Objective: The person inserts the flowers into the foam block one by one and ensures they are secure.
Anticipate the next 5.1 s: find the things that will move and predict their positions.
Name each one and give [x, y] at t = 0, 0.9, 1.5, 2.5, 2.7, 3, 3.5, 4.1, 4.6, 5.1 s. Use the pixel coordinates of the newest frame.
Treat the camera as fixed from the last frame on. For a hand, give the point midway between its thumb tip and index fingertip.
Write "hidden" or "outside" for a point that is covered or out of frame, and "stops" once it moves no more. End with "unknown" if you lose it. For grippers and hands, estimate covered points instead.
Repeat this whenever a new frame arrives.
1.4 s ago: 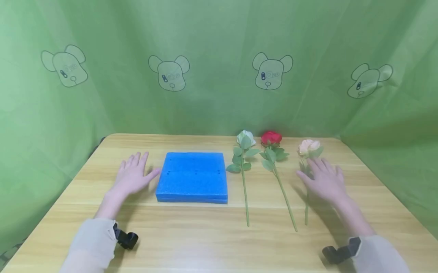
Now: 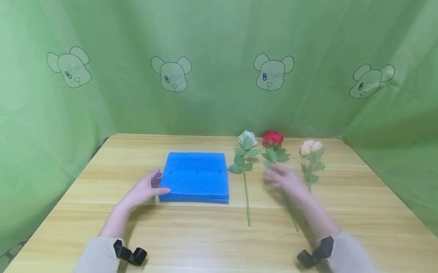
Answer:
pale green-white rose: [244, 163] [244, 163] [243, 164] [241, 160] [240, 157] [240, 150] [238, 136] [237, 123] [229, 110] [210, 102]
right hand: [277, 168] [260, 175] [256, 178] [252, 181] [251, 177] [252, 173] [250, 170] [246, 165] [236, 155] [218, 147]

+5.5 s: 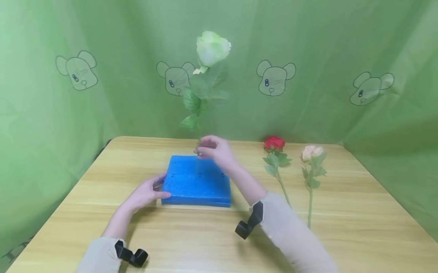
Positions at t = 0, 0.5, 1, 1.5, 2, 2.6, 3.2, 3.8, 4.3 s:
pale green-white rose: [202, 104] [189, 104] [172, 109] [170, 114] [170, 118] [170, 122] stops
right hand: [209, 146] [197, 143] [186, 148] [184, 150] [183, 153] [182, 156] [182, 158] [182, 159] [186, 157]

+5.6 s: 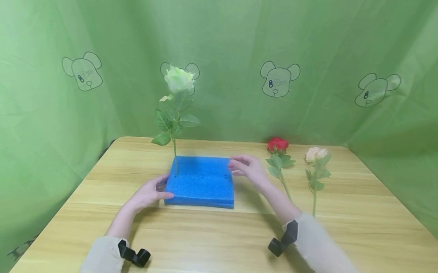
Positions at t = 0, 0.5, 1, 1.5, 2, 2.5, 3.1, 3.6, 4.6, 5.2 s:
red rose: [281, 173] [281, 173] [281, 173] [281, 173] [281, 173] [281, 173] [282, 174] [279, 173] [275, 154] [270, 142]
right hand: [241, 159] [263, 168] [285, 172] [301, 175] [299, 183] [296, 185] [296, 186] [294, 186] [285, 171] [278, 164]

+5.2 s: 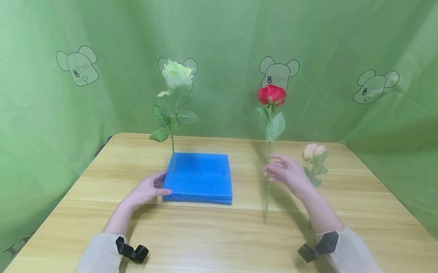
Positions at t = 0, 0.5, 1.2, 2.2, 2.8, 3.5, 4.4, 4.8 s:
red rose: [270, 138] [259, 127] [250, 109] [220, 104] [211, 105] [206, 111] [203, 118] [203, 119]
right hand: [276, 161] [267, 154] [251, 144] [224, 138] [217, 138] [214, 141] [212, 148] [211, 150]

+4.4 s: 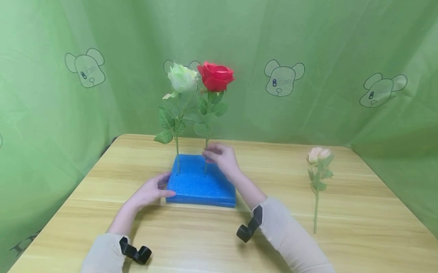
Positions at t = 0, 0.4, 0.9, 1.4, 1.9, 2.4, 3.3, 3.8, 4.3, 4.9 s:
right hand: [216, 150] [215, 152] [215, 153] [217, 154] [227, 155] [252, 159] [316, 169] [335, 178] [336, 185] [330, 189]

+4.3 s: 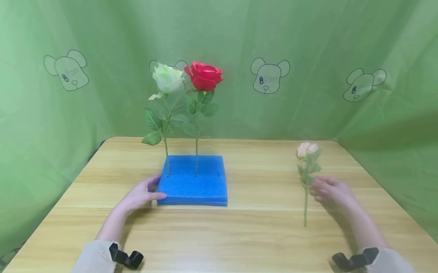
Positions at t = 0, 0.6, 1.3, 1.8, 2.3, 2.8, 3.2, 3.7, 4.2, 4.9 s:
pale pink rose: [307, 175] [307, 175] [306, 176] [301, 172] [298, 162] [291, 154] [284, 148] [272, 137] [261, 126] [247, 120]
right hand: [324, 178] [319, 182] [316, 185] [312, 183] [308, 178] [301, 172] [296, 165] [284, 157] [270, 151] [253, 144]

